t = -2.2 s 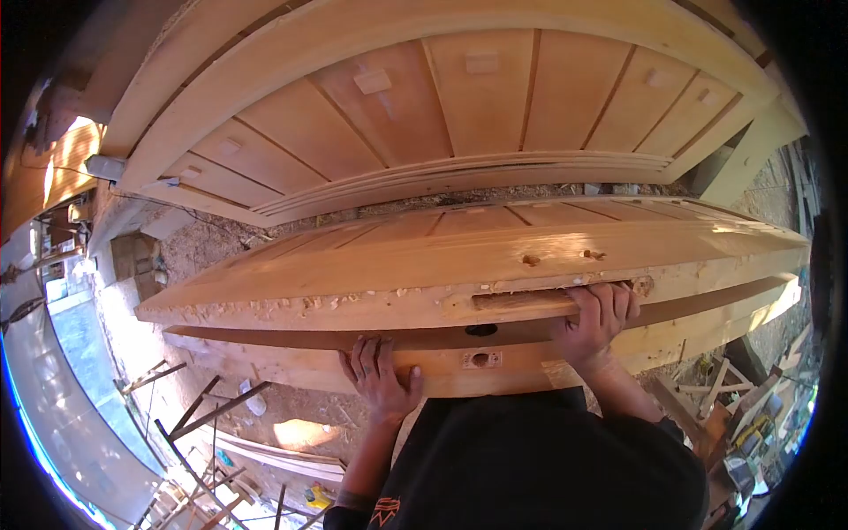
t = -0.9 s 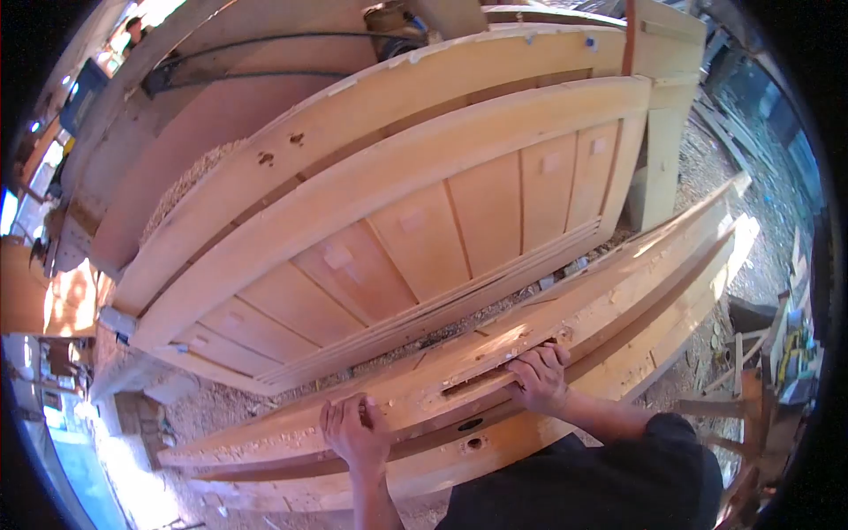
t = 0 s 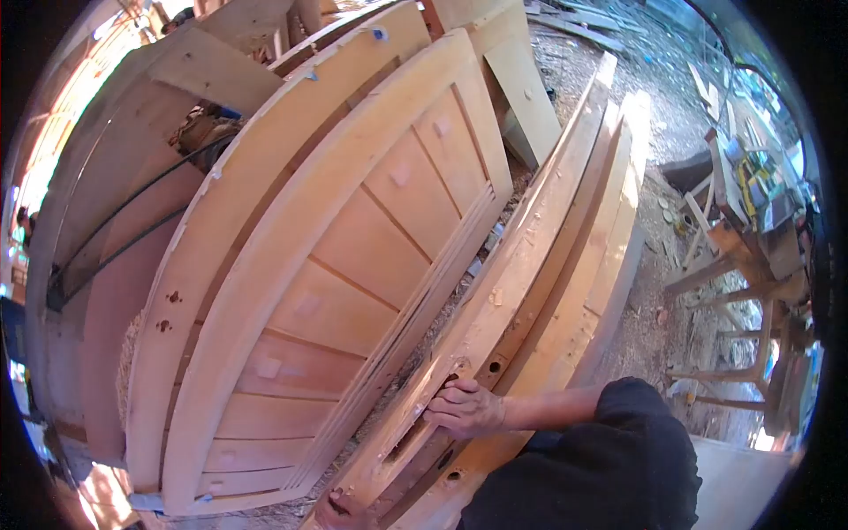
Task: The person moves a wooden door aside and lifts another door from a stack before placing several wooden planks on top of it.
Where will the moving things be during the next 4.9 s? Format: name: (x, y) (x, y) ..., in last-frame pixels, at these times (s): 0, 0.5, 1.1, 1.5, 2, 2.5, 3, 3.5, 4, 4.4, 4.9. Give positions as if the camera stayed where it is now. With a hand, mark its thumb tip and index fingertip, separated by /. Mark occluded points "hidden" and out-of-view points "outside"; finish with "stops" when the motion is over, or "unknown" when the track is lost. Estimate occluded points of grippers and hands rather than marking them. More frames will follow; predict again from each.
wooden door with a long mortise slot: (431, 378) (444, 371) (420, 413) (423, 414) (421, 402) (380, 437) (369, 447) (366, 435) (365, 444) (366, 455) (368, 455)
left hand: (334, 491)/(330, 491) (338, 491)/(337, 490) (339, 495)/(334, 493) (346, 496)/(343, 496) (345, 491)/(342, 497) (345, 492)/(339, 496) (344, 495)/(338, 499) (335, 494)/(337, 493) (338, 497)/(337, 494) (337, 475)/(331, 484) (373, 446)/(352, 432)
right hand: (440, 422)/(427, 416) (439, 424)/(429, 417) (436, 431)/(429, 423) (441, 427)/(429, 422) (463, 457)/(442, 440) (419, 414)/(408, 384) (417, 428)/(399, 398) (429, 440)/(397, 409) (423, 446)/(396, 409) (410, 438)/(395, 407) (397, 418)/(381, 390)

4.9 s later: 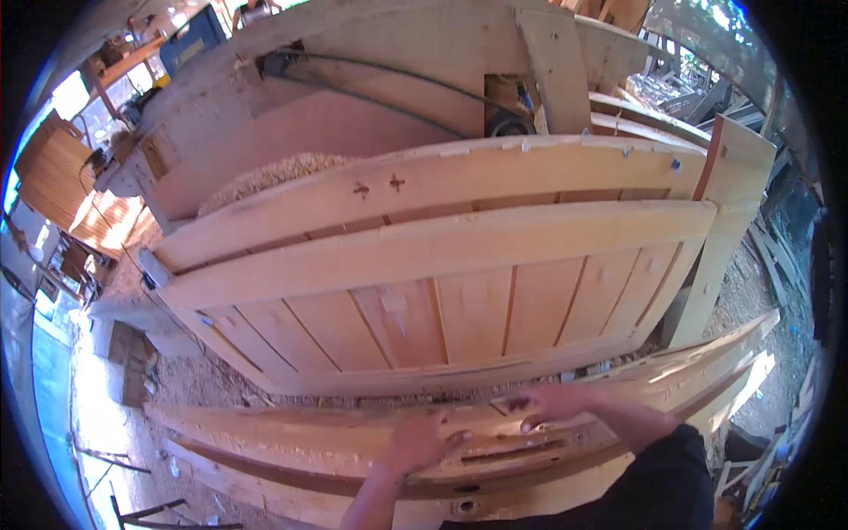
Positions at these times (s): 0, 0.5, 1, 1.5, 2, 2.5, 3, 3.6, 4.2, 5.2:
wooden door with a long mortise slot: (450, 440) (445, 430) (414, 442) (405, 451) (391, 463) (382, 468) (379, 463) (406, 453) (365, 441) (379, 450)
left hand: (471, 438)/(450, 412) (413, 429)/(395, 413) (383, 424)/(370, 420) (378, 424)/(368, 423) (377, 424)/(366, 433) (365, 431)/(353, 426) (310, 489)/(276, 500) (316, 488)/(282, 494) stops
right hand: (515, 434)/(506, 404) (452, 227)/(465, 205) (464, 209)/(480, 218) (464, 209)/(481, 210) (464, 209)/(481, 209) (471, 475)/(443, 421) (504, 483)/(481, 423) (504, 479)/(497, 436) (508, 465)/(500, 438) (506, 468)/(499, 438)

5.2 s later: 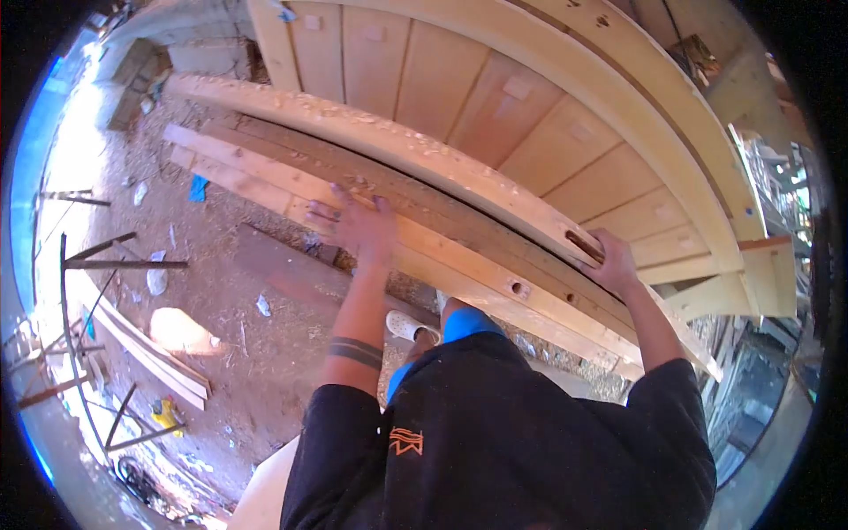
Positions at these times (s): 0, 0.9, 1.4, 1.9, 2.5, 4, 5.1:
wooden door with a long mortise slot: (470, 185) (524, 214) (523, 212) (528, 215) (536, 219) (575, 249) (558, 230)
left hand: (375, 198)/(329, 186) (378, 199)/(330, 185) (380, 196)/(332, 185) (379, 192)/(331, 184) (381, 190)/(330, 185) (509, 225)/(515, 174) (487, 210)/(480, 170)
right hand: (582, 263)/(590, 234) (583, 264)/(593, 239) (584, 265)/(594, 241) (584, 262)/(595, 236) (580, 267)/(603, 243) (547, 314)/(592, 293) (534, 342)/(569, 305)

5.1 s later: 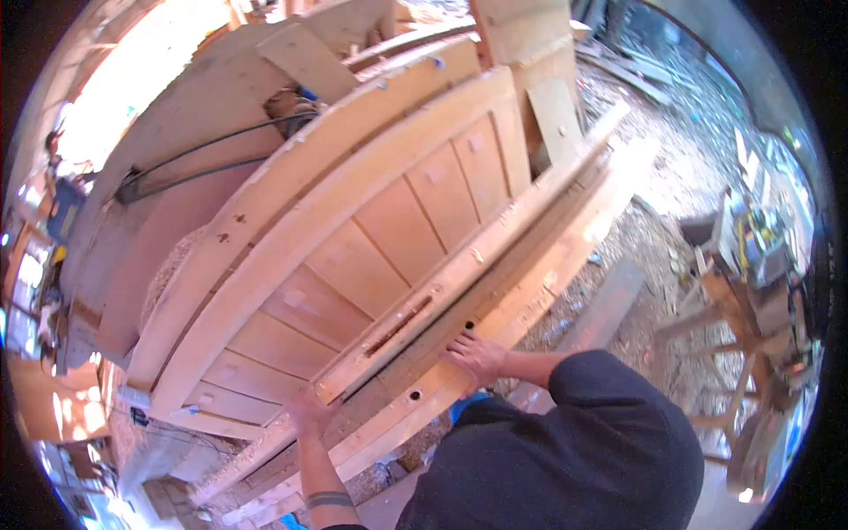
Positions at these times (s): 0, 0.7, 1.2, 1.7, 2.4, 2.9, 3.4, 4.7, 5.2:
wooden door with a long mortise slot: (384, 339) (377, 348) (370, 353) (369, 355) (378, 345) (377, 347) (379, 346) (387, 337) (388, 333)

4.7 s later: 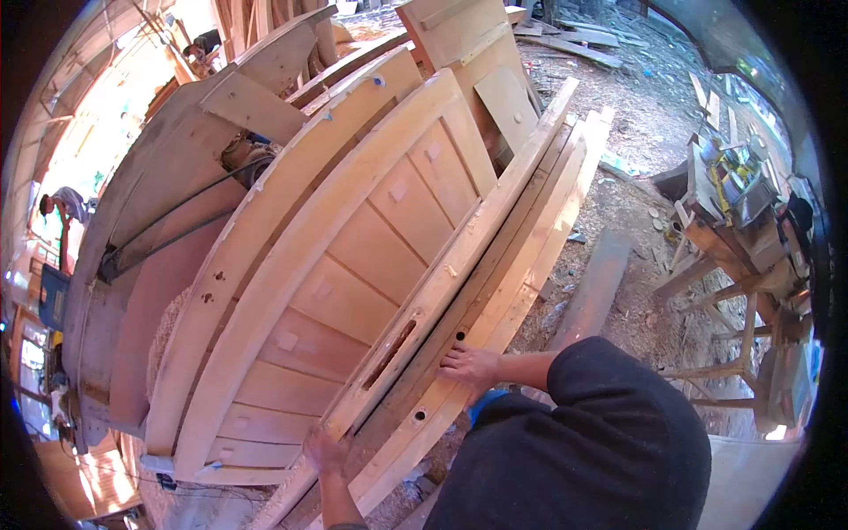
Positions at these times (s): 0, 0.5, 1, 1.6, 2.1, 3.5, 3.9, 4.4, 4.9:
wooden door with a long mortise slot: (382, 364) (381, 361) (380, 363) (381, 361) (383, 363) (374, 378) (364, 391) stops

